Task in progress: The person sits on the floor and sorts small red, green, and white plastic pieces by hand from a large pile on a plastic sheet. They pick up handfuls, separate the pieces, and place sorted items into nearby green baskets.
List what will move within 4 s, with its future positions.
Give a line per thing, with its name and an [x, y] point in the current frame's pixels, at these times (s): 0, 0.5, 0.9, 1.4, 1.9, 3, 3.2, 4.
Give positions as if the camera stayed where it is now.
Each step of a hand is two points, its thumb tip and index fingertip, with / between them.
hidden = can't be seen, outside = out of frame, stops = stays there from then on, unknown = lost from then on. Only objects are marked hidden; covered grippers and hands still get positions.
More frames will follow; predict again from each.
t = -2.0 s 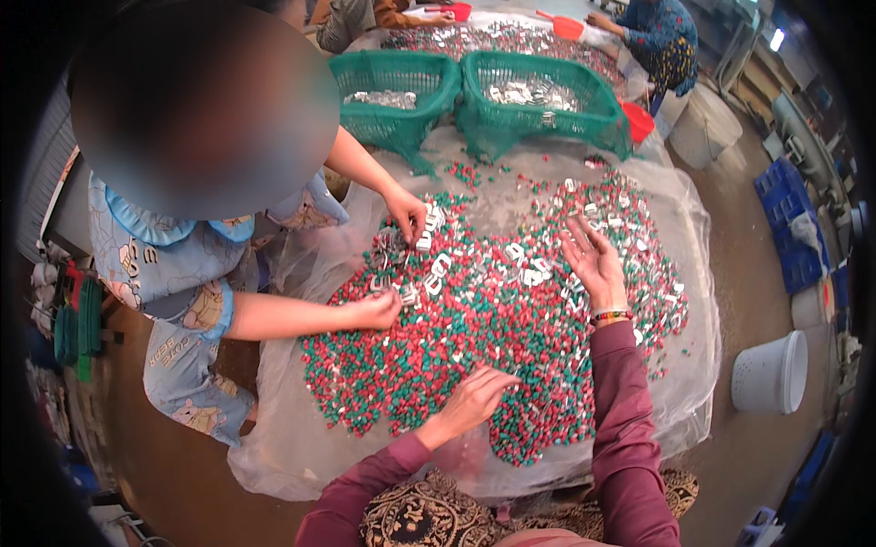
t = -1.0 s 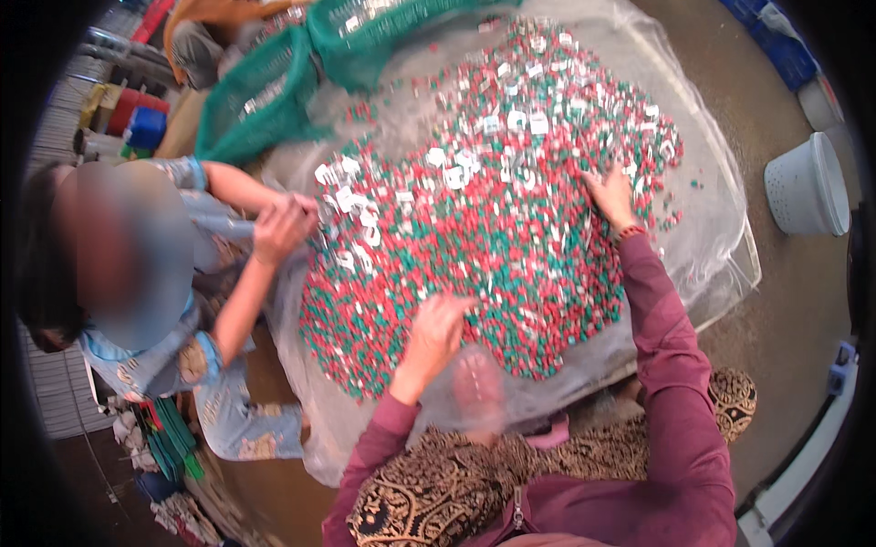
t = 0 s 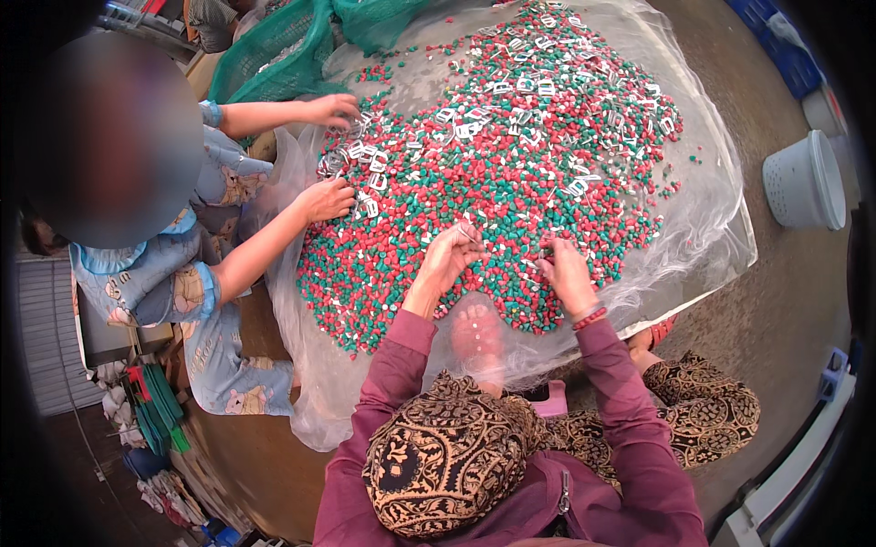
handful of small silver metal pins: [468, 235] [482, 226] [492, 219] [476, 243] hidden hidden hidden hidden
left hand: [469, 228]/[476, 232] [544, 243]/[541, 236] [491, 223]/[485, 231] [480, 252]/[484, 244] [533, 285]/[532, 276] [516, 261]/[512, 248] [516, 279]/[511, 271] [531, 277]/[526, 255]
right hand: [542, 259]/[552, 249] [583, 256]/[583, 253] [561, 239]/[569, 229] [594, 234]/[591, 227] [560, 256]/[558, 248] [539, 244]/[534, 249] [587, 246]/[582, 234] [577, 217]/[594, 183]

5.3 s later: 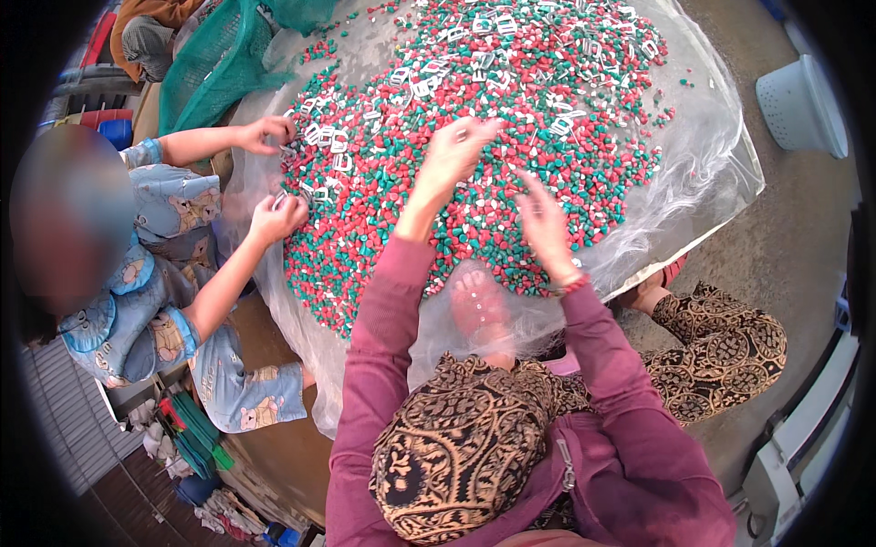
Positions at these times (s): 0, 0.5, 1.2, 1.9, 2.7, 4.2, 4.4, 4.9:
handful of small silver metal pins: hidden hidden hidden [482, 190] [478, 176] [447, 222] [444, 215] [493, 183]
left hand: [499, 128]/[489, 142] [513, 183]/[511, 179] [543, 153]/[531, 150] [500, 176]/[511, 178] [493, 177]/[489, 184] [438, 186]/[441, 208] [431, 180]/[440, 198] [513, 173]/[520, 174]
right hand: [523, 199]/[524, 171] [618, 174]/[619, 157] [617, 159]/[613, 146] [552, 190]/[559, 187] [627, 159]/[619, 162] [556, 139]/[553, 133] [534, 174]/[531, 167] [532, 177]/[530, 137]

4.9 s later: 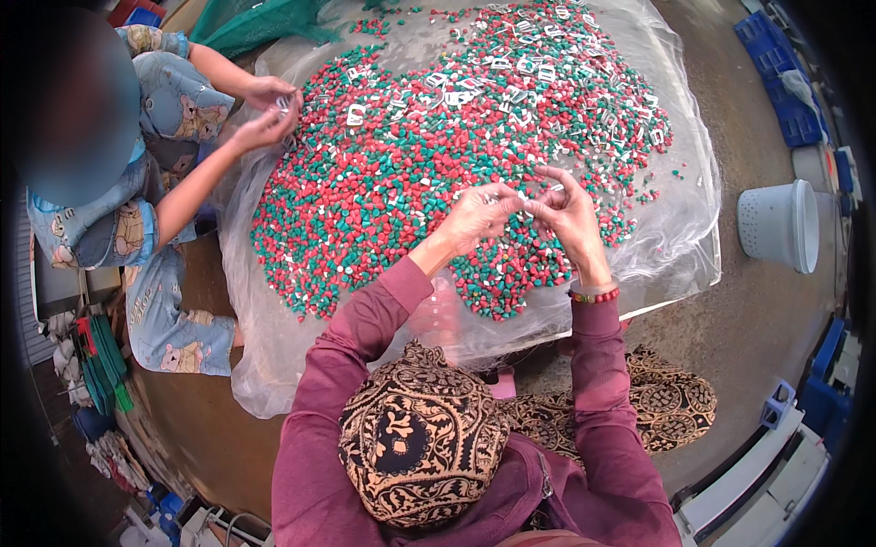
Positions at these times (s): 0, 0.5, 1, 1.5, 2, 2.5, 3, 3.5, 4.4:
handful of small silver metal pins: [491, 201] [515, 181] [493, 167] [471, 154] hidden hidden hidden hidden hidden
left hand: [513, 198]/[517, 201] [533, 189]/[527, 192] [525, 192]/[526, 196] [461, 120]/[468, 125] [438, 75]/[458, 82] [525, 244]/[542, 226] [472, 222]/[481, 216] [462, 228]/[476, 193] [488, 227]/[486, 190]
right hand: [528, 206]/[536, 173] [562, 199]/[559, 185] [561, 197]/[562, 190] [573, 196]/[568, 188] [593, 172]/[608, 152] [582, 173]/[590, 153] [620, 172]/[624, 168] [535, 236]/[546, 220] [533, 220]/[538, 212]

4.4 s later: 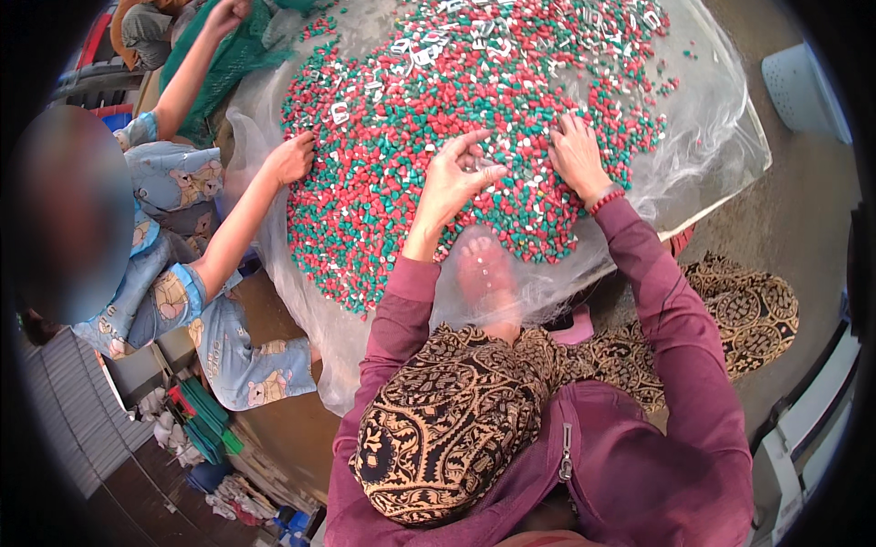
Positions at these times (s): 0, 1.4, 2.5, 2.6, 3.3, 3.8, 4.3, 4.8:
left hand: [502, 172]/[485, 134] [492, 162]/[482, 158] [488, 239]/[490, 217] [487, 236]/[490, 217] [442, 64]/[438, 49] [492, 138]/[484, 110] [436, 116]/[447, 89] [464, 167]/[476, 137]
right hand: [553, 146]/[555, 137] [520, 145]/[517, 121] [534, 150]/[530, 118] [534, 150]/[530, 118] [537, 141]/[530, 115] [536, 135]/[530, 110] [535, 131]/[523, 95] [482, 97]/[455, 70]

